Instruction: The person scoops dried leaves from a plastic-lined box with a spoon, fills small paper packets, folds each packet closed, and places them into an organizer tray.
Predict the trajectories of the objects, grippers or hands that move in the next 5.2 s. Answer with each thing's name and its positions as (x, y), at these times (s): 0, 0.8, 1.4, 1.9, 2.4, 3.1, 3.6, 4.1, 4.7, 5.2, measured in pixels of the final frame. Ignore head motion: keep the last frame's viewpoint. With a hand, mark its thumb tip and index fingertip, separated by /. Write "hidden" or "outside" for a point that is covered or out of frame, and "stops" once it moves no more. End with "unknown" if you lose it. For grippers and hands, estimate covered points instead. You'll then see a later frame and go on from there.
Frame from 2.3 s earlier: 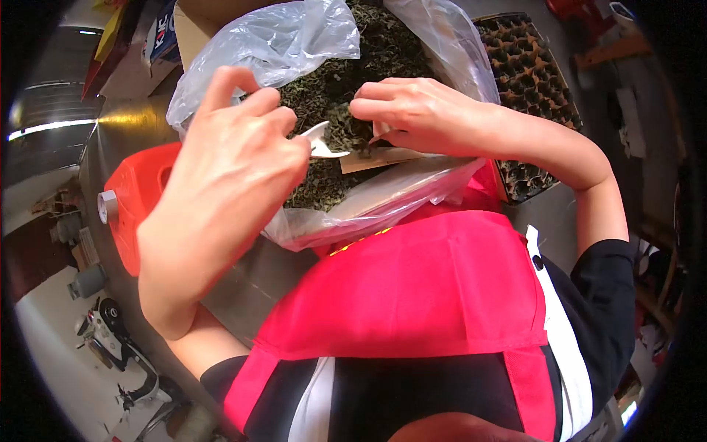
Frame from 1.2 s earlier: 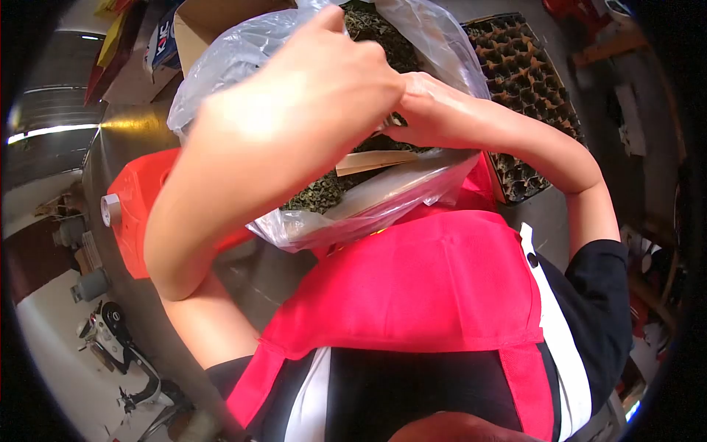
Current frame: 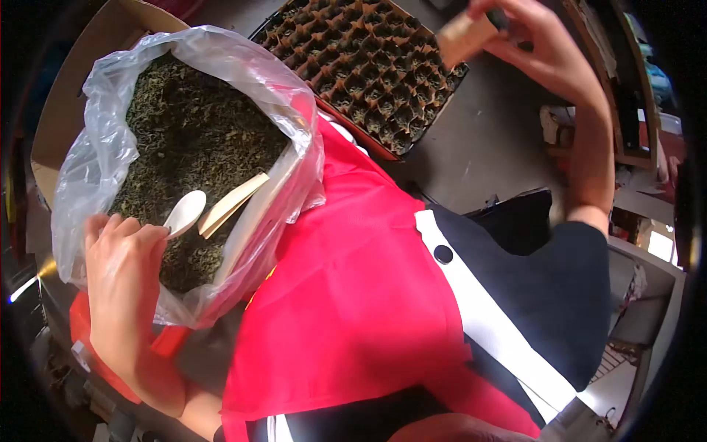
white spoon: (182, 214) (188, 215) (190, 215) (191, 214) (159, 234) (182, 150) (147, 147) (147, 194) (163, 234) (185, 221)
brown paper packet: (466, 36) (484, 70) (479, 69) (451, 67) hidden hidden hidden hidden hidden hidden
brown paper packet: (232, 204) (232, 204) (232, 204) (232, 204) (232, 204) (220, 200) (211, 196) (208, 178) (214, 195) (231, 187)
left hand: (159, 242)/(157, 236) (164, 241)/(162, 235) (167, 240)/(165, 232) (166, 240)/(166, 240) (147, 257)/(146, 261) (161, 182)/(161, 156) (136, 202)/(138, 171) (141, 246)/(138, 218) (157, 263)/(157, 248) (166, 231)/(166, 229)
right hand: (492, 46)/(470, 6) (493, 74)/(494, 60) (486, 73)/(488, 60) (444, 75)/(455, 51) (292, 86)/(252, 78) (228, 206)/(202, 209) (228, 195)/(212, 194) (226, 187)/(214, 178) (216, 200)/(205, 189) (220, 201)/(196, 198)

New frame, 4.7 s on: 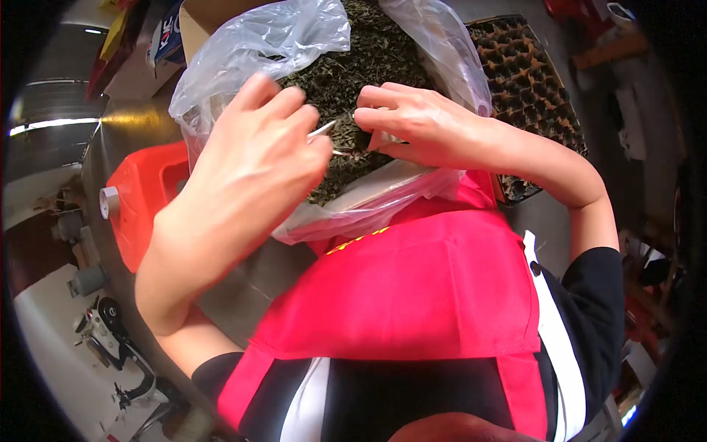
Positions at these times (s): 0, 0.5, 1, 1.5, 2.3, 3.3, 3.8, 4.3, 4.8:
white spoon: (330, 137) (344, 141) (354, 144) (331, 118) (353, 104) (314, 112) (312, 121) (310, 124) (307, 128)
brown paper packet: (379, 138) (399, 141) (387, 104) (392, 106) (392, 109) (596, 179) (590, 177) (590, 171) (582, 171)
left hand: (304, 157)/(314, 144) (341, 136)/(339, 135) (319, 143)/(321, 148) (289, 142)/(300, 137) (322, 146)/(318, 132) (259, 140)/(277, 123) (259, 149)/(279, 132) (257, 153)/(276, 136) (254, 157)/(276, 139)
right hand: (377, 143)/(381, 128) (380, 146)/(368, 129) (400, 118)/(398, 109) (396, 118)/(390, 94) (387, 123)/(378, 99) (603, 186)/(609, 173) (597, 184)/(602, 173) (597, 178)/(603, 169) (583, 177)/(590, 166)

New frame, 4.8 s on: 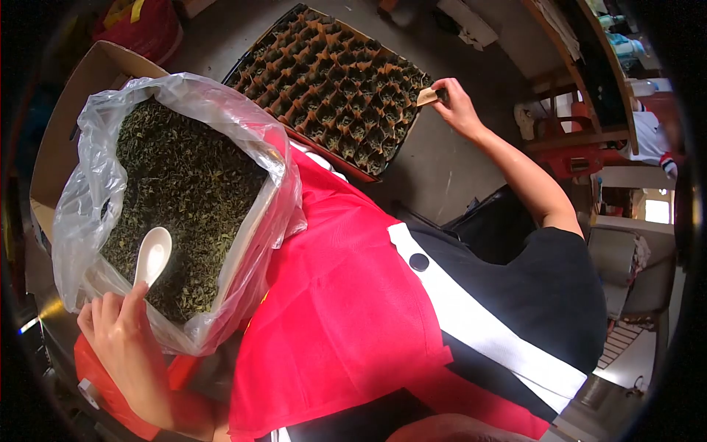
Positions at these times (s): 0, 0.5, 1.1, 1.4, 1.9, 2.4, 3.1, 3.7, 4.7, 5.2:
white spoon: (151, 259) (159, 261) (178, 208) (189, 184) (180, 218) (144, 254) (137, 265) (153, 250) (149, 248) (140, 259)
brown paper packet: (431, 96) (412, 91) hidden hidden hidden hidden hidden hidden hidden hidden
brown paper packet: hidden hidden hidden hidden (75, 99) (178, 228) (190, 191) (185, 191) (184, 206) (198, 185)
left hand: (134, 307)/(136, 285) (147, 300)/(148, 289) (188, 233)/(188, 223) (191, 211)/(190, 196) (174, 256)/(177, 231) (147, 293)/(143, 275) (142, 303)/(136, 284) (153, 288)/(151, 272) (115, 247)/(116, 246) (138, 215)/(138, 210)
right hand: (435, 101)/(435, 87) (406, 107)/(415, 76) (95, 79)/(90, 84) (117, 92)/(121, 88) (88, 78)/(80, 79) (177, 201)/(171, 204) (195, 187)/(173, 195) (194, 198)/(177, 195) (193, 212)/(168, 202) (195, 201)/(161, 198)

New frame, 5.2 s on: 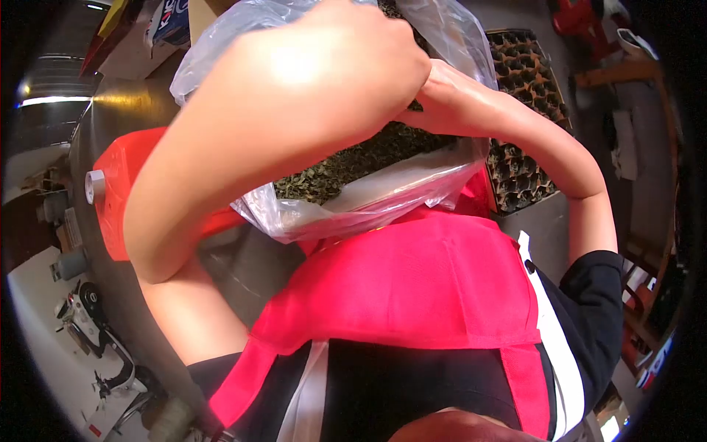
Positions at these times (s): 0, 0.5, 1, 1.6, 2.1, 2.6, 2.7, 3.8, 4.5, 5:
white spoon: (333, 118) (306, 118) (304, 133) (313, 140) (316, 141) (314, 141) (313, 141) (390, 87) (398, 112) (356, 117)
brown paper packet: (413, 106) (398, 84) (599, 137) (569, 197) (568, 194) (556, 190) (555, 189) hidden hidden hidden
left hand: (360, 81)/(359, 77) (249, 128)/(254, 120) (251, 144)/(262, 134) (268, 144)/(278, 137) (270, 146)/(279, 138) (268, 148)/(278, 140) (267, 149)/(278, 141) (364, 112)/(379, 100) (368, 129)/(382, 119) (314, 146)/(326, 135)
right hand: (392, 114)/(374, 86) (389, 96)/(394, 79) (609, 153)/(614, 108) (574, 207)/(579, 193) (574, 202)/(580, 192) (548, 188)/(575, 173) (546, 187)/(574, 173) outside outside unknown

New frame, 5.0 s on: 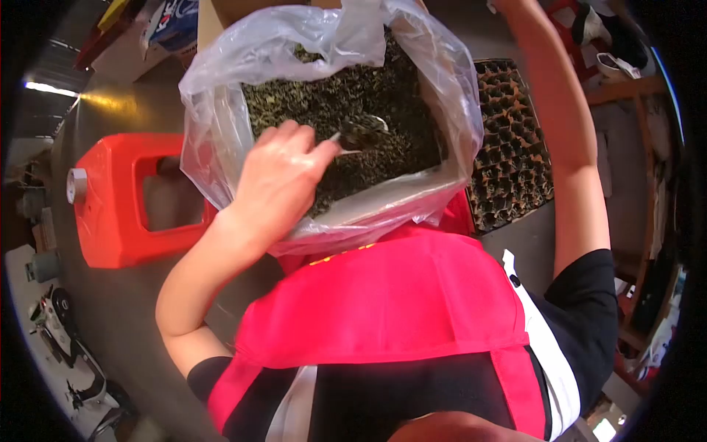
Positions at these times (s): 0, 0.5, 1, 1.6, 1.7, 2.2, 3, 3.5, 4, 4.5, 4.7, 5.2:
white spoon: (353, 136) (315, 139) (319, 139) (327, 143) (327, 143) (329, 146) (342, 162) (388, 135) (423, 155) (349, 161) (355, 138) (345, 137)
brown paper packet: (493, 6) (382, 137) (397, 142) (403, 140) (402, 139) (393, 143) (396, 152) (409, 154) (420, 152) (407, 143) stops
left hand: (311, 162)/(323, 152) (285, 168)/(295, 153) (288, 169)/(299, 153) (284, 180)/(303, 160) (285, 180)/(303, 160) (289, 183)/(305, 162) (295, 193)/(316, 174) (351, 161)/(350, 151) (385, 118)/(377, 115) (307, 150)/(306, 148) (322, 145)/(322, 142) (297, 166)/(315, 151)
right hand: outside (394, 159)/(371, 154) (396, 160)/(394, 139) (399, 160)/(388, 138) (400, 161)/(388, 136) (401, 159)/(395, 136) (400, 163)/(394, 150) (408, 164)/(402, 144) (413, 162)/(419, 145) (419, 159)/(418, 147) (418, 159)/(416, 144) (412, 155)/(414, 132)

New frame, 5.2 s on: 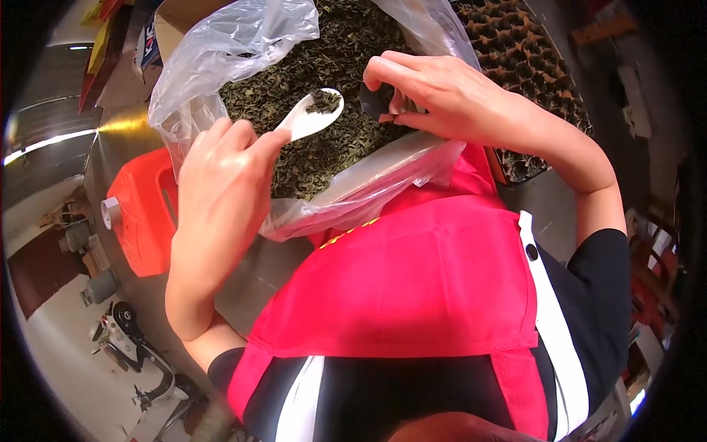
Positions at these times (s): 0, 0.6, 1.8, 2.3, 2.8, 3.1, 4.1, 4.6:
white spoon: (309, 115) (343, 114) (294, 119) (296, 121) (295, 124) (299, 125) (314, 100) (321, 89)
brown paper packet: (383, 103) (394, 106) (566, 174) (565, 172) (562, 166) (555, 165) hidden hidden
left hand: (265, 159)/(280, 138) (297, 161)/(307, 133) (235, 169)/(261, 137) (239, 165)/(263, 137) (239, 171)/(263, 140) (240, 173)/(266, 141) (328, 105)/(338, 88) (304, 124)/(320, 98)
right hand: (394, 115)/(385, 89) (397, 114)/(378, 88) (572, 182)/(575, 166) (567, 182)/(574, 170) (565, 175)/(575, 169) (552, 171)/(565, 152) outside outside

